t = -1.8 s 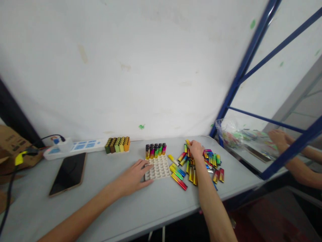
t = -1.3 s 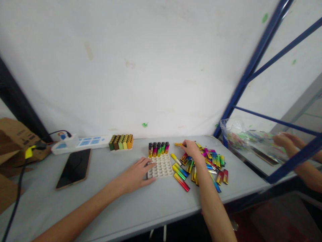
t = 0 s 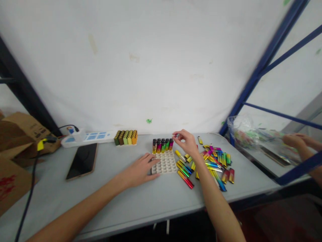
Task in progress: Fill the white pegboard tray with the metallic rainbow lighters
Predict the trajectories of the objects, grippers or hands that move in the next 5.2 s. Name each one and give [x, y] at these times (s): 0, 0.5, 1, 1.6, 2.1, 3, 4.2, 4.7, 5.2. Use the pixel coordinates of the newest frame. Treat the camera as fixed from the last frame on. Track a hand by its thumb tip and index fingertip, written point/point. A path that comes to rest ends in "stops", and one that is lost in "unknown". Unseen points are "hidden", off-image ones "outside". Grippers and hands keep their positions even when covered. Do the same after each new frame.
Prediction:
magenta-gold metallic lighter: [178, 136] [177, 138] [174, 141] [169, 145] stops
red-gold metallic lighter: hidden hidden hidden hidden hidden [181, 135] [178, 140] [173, 144] [172, 146]
right hand: [174, 137]/[172, 135] [176, 138]/[174, 133] [173, 142]/[173, 136] [169, 145]/[167, 143] [177, 136]/[176, 135] [180, 135]/[182, 131] [177, 138]/[174, 132] [175, 143]/[173, 140] [174, 144]/[174, 142]

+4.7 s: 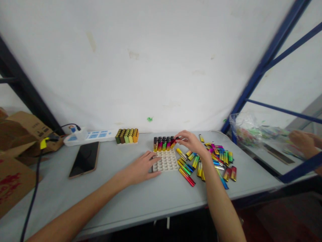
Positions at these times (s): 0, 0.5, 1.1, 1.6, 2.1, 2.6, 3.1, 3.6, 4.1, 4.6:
gold-silver metallic lighter: hidden hidden hidden hidden [197, 139] [198, 137] [180, 130] [178, 133] [171, 135] [167, 140]
right hand: [177, 141]/[174, 139] [175, 142]/[175, 140] [176, 140]/[174, 139] [198, 140]/[198, 138] [200, 140]/[200, 140] [200, 138]/[198, 135] [184, 129]/[184, 124] [181, 130]/[178, 129] [173, 137]/[169, 131] [168, 142]/[167, 140]

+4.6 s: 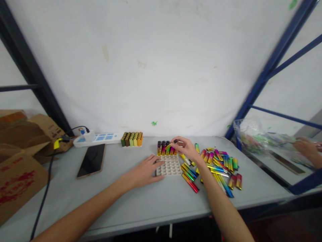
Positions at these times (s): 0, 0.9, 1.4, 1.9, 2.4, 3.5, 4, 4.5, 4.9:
gold-silver metallic lighter: [171, 145] [159, 152] [160, 151] stops
green-gold metallic lighter: [197, 147] [197, 147] [197, 147] [196, 145] [191, 137] [165, 149] stops
right hand: [171, 146]/[171, 144] [161, 151]/[159, 148] [160, 153]/[156, 147] [196, 145]/[195, 143] [188, 138]/[188, 131] [165, 148]/[165, 146] [169, 145]/[166, 139] [181, 153]/[183, 153] [181, 156]/[181, 154]

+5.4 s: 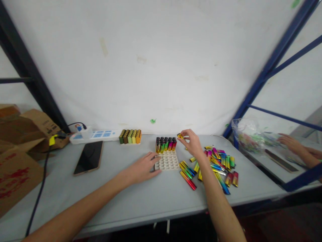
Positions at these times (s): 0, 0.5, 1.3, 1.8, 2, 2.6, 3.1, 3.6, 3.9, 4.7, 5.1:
gold-silver metallic lighter: [183, 138] [181, 137] [176, 140] [174, 142] [171, 146] [167, 147] stops
red-gold metallic lighter: hidden hidden hidden hidden hidden [191, 150] [191, 150] [191, 150] [191, 149] [182, 138] [181, 138]
right hand: [179, 138]/[180, 135] [177, 139]/[176, 134] [173, 142]/[173, 141] [171, 143]/[172, 141] [168, 147]/[171, 144] [165, 149]/[167, 144] [165, 148]/[166, 144] [186, 140]/[185, 141] [191, 148]/[192, 145] [181, 139]/[181, 131] [179, 139]/[178, 137]

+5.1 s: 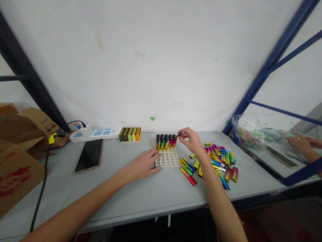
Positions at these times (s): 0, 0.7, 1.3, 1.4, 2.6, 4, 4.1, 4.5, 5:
red-gold metallic lighter: [181, 135] [172, 143] stops
blue-gold metallic lighter: hidden hidden hidden hidden [188, 145] [176, 142] stops
right hand: [179, 136]/[178, 134] [173, 142]/[173, 141] [175, 138]/[173, 137] [179, 137]/[177, 136] [192, 147]/[186, 144] [176, 142]/[176, 139] stops

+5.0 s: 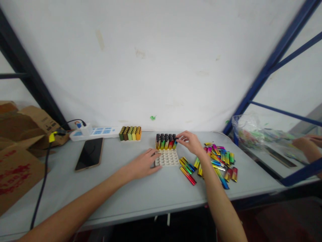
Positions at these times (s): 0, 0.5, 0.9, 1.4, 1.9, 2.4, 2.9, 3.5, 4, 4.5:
blue-gold metallic lighter: [189, 165] [189, 165] [189, 165] [191, 165] [190, 158] [185, 136] [181, 136] [176, 138] [159, 146] [158, 146]
left hand: [160, 166]/[163, 155] [161, 166]/[163, 155] [160, 166]/[163, 155] [161, 166]/[163, 156] [160, 166]/[163, 156] [160, 166]/[163, 155] [161, 166]/[163, 156] [161, 166]/[162, 155] [160, 167]/[155, 155] [160, 167]/[156, 156]
right hand: [177, 140]/[176, 139] [184, 142]/[184, 142] [183, 154]/[186, 155] [186, 159]/[187, 158] [186, 157]/[190, 156] [182, 134]/[181, 134] [177, 139]/[177, 137] [176, 137]/[174, 137] [159, 148]/[158, 144] [159, 147]/[156, 142]

